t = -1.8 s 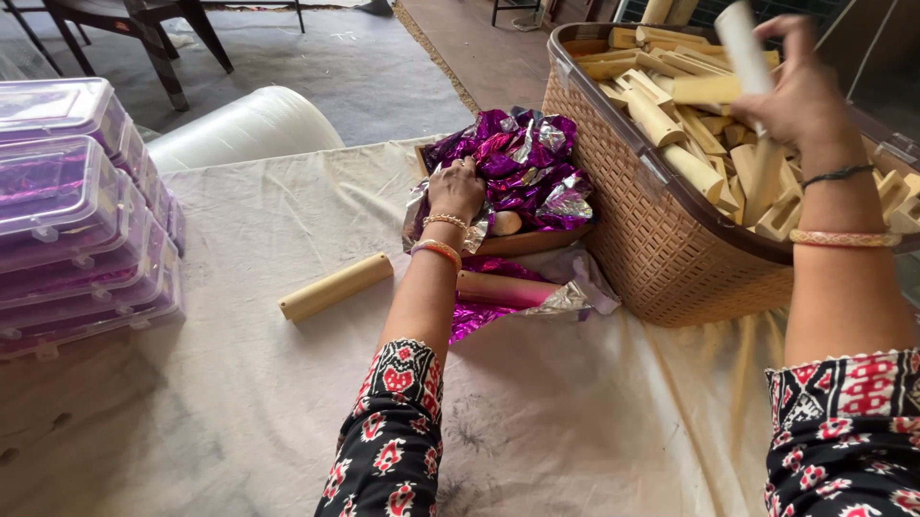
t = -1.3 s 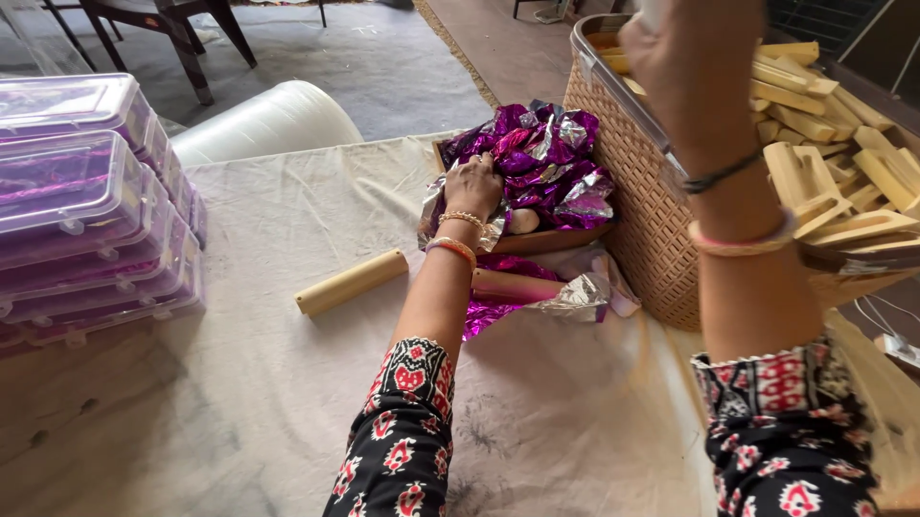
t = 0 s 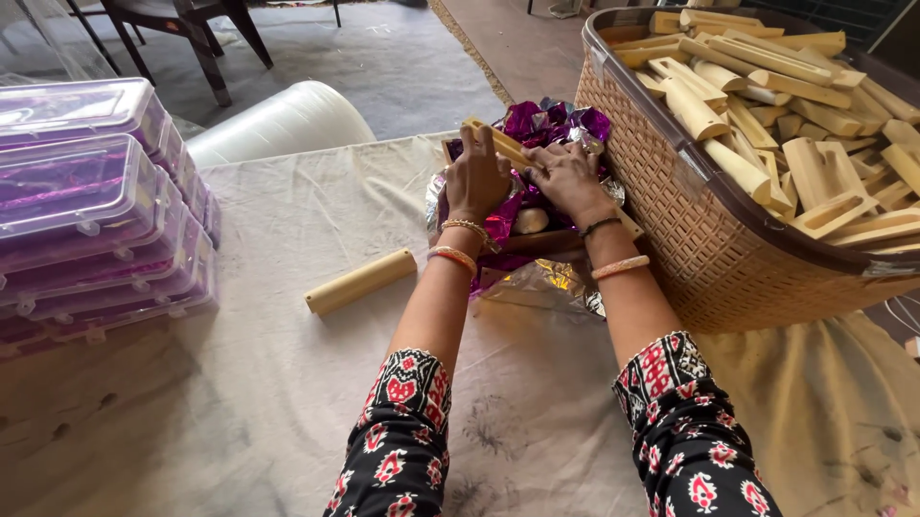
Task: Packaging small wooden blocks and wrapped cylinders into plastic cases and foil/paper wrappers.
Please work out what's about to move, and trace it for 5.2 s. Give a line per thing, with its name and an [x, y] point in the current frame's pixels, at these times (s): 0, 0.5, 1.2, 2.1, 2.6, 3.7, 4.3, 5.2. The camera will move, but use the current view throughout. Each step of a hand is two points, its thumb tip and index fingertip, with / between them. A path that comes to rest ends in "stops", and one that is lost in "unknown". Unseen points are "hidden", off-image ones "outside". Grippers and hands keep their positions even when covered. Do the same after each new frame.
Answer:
bunch of wooden blocks: [506, 148] [518, 161] [516, 154] [529, 175] [530, 183] [486, 173] stops
bunch of wooden blocks: hidden hidden hidden hidden hidden [774, 155] [749, 29] [509, 136]
left hand: [504, 153]/[487, 143] [521, 161]/[516, 151] [519, 165]/[514, 153] [528, 169]/[520, 161] [521, 181]/[514, 170] [524, 185]/[512, 168] [526, 187]/[512, 179] [528, 175]/[511, 155]
right hand: [527, 168]/[527, 153] [588, 209]/[585, 166] [561, 151]/[551, 138] [537, 168]/[538, 160] [541, 177]/[533, 161] [757, 196]/[761, 129] outside [516, 142]/[512, 122]

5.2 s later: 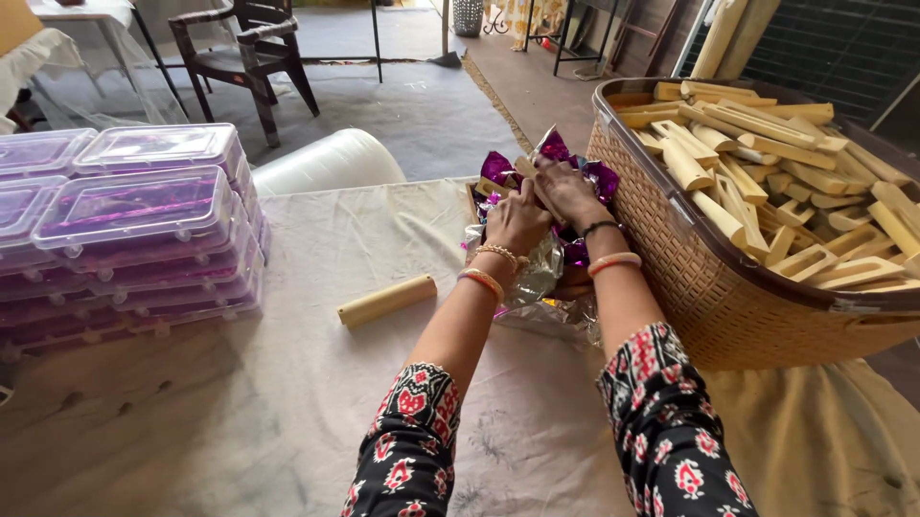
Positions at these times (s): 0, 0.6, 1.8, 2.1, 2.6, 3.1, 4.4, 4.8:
purple and silver foil sheet: [525, 261] [488, 213] [397, 306] [395, 306] [400, 314] [415, 361] [430, 389] [425, 378]
bunch of wooden blocks: [529, 172] [544, 185] stops
left hand: [546, 208]/[531, 190] [485, 155]/[482, 157] [375, 278]/[376, 275] [361, 270]/[370, 276] [381, 316]/[387, 302] [373, 340]/[364, 325] [356, 293]/[358, 288] [424, 379]/[435, 343]
right hand: [535, 179]/[533, 161] [554, 178]/[553, 160] [429, 266]/[427, 248] [414, 288]/[420, 263] [437, 270]/[433, 275] [440, 268]/[442, 284] [438, 316]/[430, 298] [443, 304]/[440, 287]

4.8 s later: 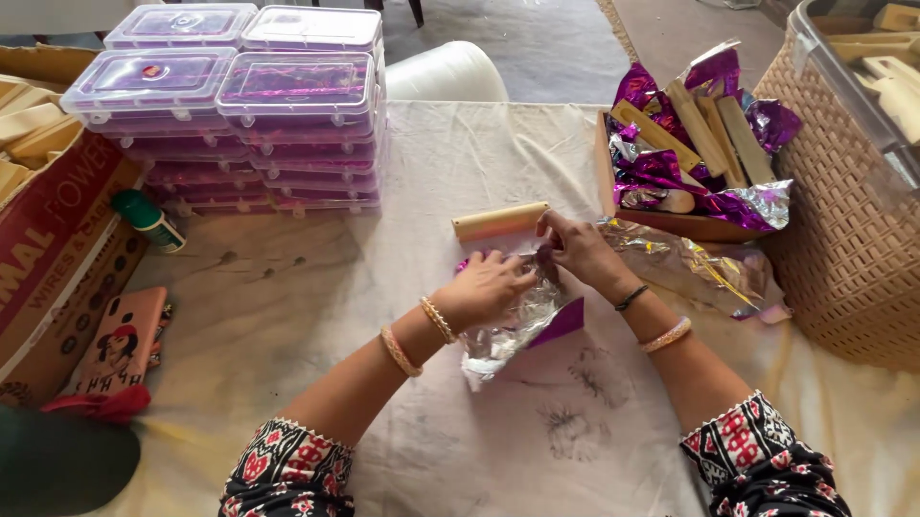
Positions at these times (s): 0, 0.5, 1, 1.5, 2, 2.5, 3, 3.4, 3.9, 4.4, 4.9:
half-round wooden block: [500, 221] [495, 224] [507, 234] [484, 289] [496, 277] [480, 275] [479, 274] [483, 267] [483, 268] [483, 273] [480, 284]
purple and silver foil sheet: [517, 319] [508, 313] [500, 294] [488, 267] [479, 248] [479, 285] [477, 291] [479, 266] [482, 270] [483, 269] [482, 279]
left hand: [514, 320]/[530, 287] [486, 307]/[503, 280] [484, 304]/[481, 242] [466, 248]/[472, 225] [439, 212]/[442, 198] [438, 216]/[442, 210] [448, 234]/[442, 200] [440, 235]/[440, 231] [455, 266]/[453, 229] [457, 276]/[461, 231] [447, 270]/[454, 256]
right hand: [544, 250]/[544, 231] [532, 232]/[515, 207] [538, 252]/[541, 238] [522, 300]/[515, 273] [519, 293]/[510, 262] [511, 286]/[522, 259] [507, 287]/[522, 259] [508, 279]/[517, 254] [525, 259]/[532, 234] [517, 277]/[533, 252] [523, 277]/[519, 268]

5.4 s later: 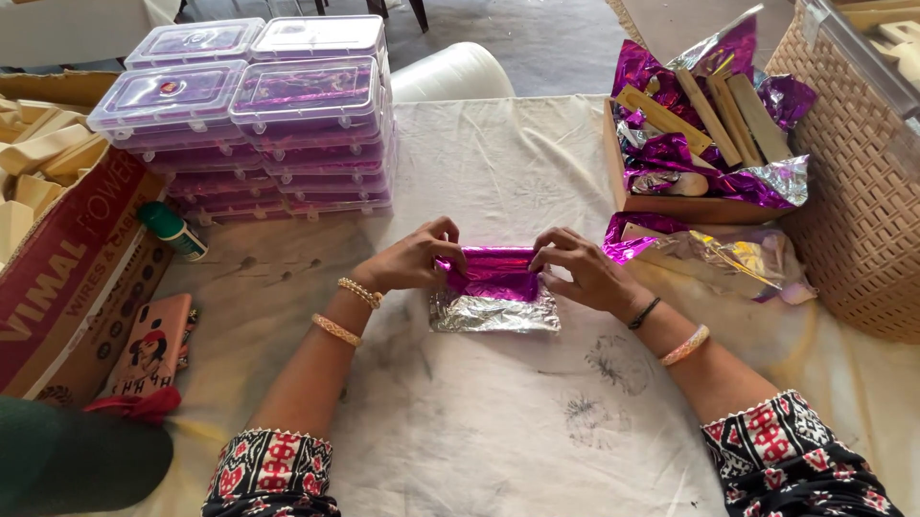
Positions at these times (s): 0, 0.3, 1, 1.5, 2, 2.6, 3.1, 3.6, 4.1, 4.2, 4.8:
purple and silver foil sheet: [493, 287] [493, 285] [493, 284] [490, 284] [495, 278] [495, 287] [487, 288] [492, 281] [490, 262] [498, 258] [500, 252]
left hand: [448, 278]/[464, 271] [461, 266]/[459, 270] [455, 262]/[456, 242] [443, 265]/[457, 245] [452, 268]/[453, 258] [445, 266]/[441, 258] [466, 276]/[470, 264] [471, 269]/[474, 257] [479, 262]/[484, 256] [481, 264]/[484, 259] [470, 249]/[466, 233]
right hand: [540, 278]/[536, 270] [527, 282]/[536, 267] [541, 266]/[531, 246] [541, 270]/[526, 252] [544, 276]/[528, 257] [550, 282]/[534, 269] [509, 342]/[515, 314] [519, 323]/[522, 318] [519, 273]/[516, 265] [524, 253]/[518, 246] [525, 228]/[529, 219]

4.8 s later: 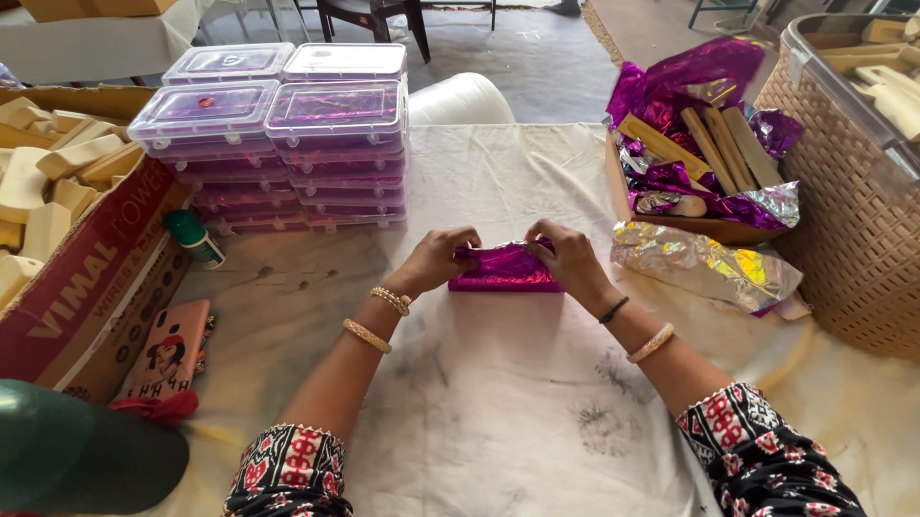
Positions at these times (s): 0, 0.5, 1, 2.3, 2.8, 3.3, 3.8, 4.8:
half-round wooden block: [505, 281] [501, 279] [502, 276] [512, 278] [504, 277] [489, 258] [433, 246] [431, 248]
purple and silver foil sheet: [505, 267] [502, 266] [502, 271] [512, 278] [504, 277] [489, 258] [433, 246] [431, 248]
left hand: [476, 263]/[472, 248] [466, 250]/[462, 240] [452, 257]/[460, 253] [500, 287]/[480, 269] [498, 297]/[486, 270] [473, 277]/[463, 249] [429, 255]/[413, 240] [425, 251]/[405, 240]
right hand: [529, 244]/[533, 235] [527, 245]/[534, 233] [532, 256]/[522, 256] [531, 262]/[520, 261] [510, 284]/[510, 263] [534, 257]/[530, 251] [538, 252]/[537, 241] [569, 231]/[569, 211]

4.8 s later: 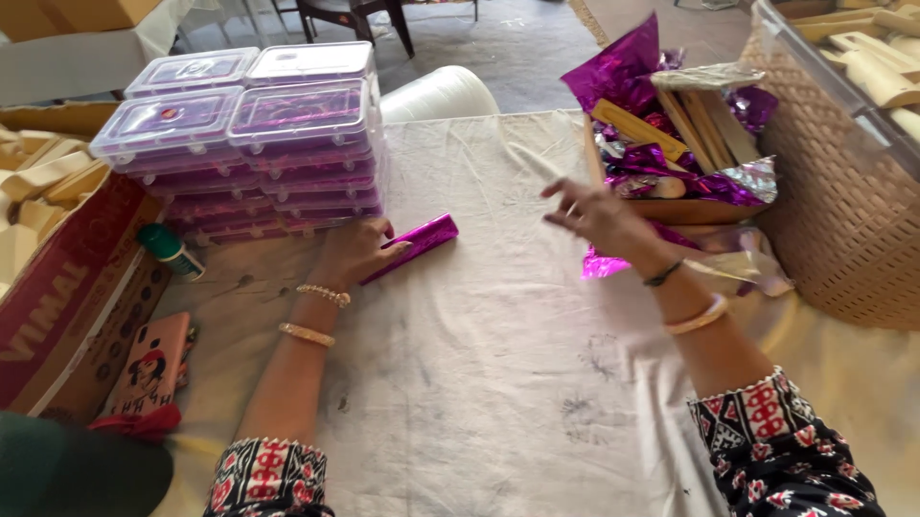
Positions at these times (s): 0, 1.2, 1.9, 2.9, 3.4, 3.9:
half-round wooden block: [410, 247] [390, 248] stops
purple and silver foil sheet: [410, 247] [390, 248] stops
half-round wooden block: hidden [598, 246] hidden [662, 259] [610, 251] [515, 271]
purple and silver foil sheet: [676, 261] [609, 286] [549, 279] [564, 300] [527, 297] [526, 306]
left hand: [406, 250]/[386, 240] [560, 299]/[570, 292] [499, 280]/[498, 271] [539, 359]/[561, 306] [500, 352]/[520, 300] [496, 354]/[514, 311]
right hand: [546, 220]/[546, 199] [600, 260]/[593, 235] [542, 243]/[514, 227] [534, 217]/[529, 222] [598, 263]/[596, 237] [506, 290]/[498, 254]

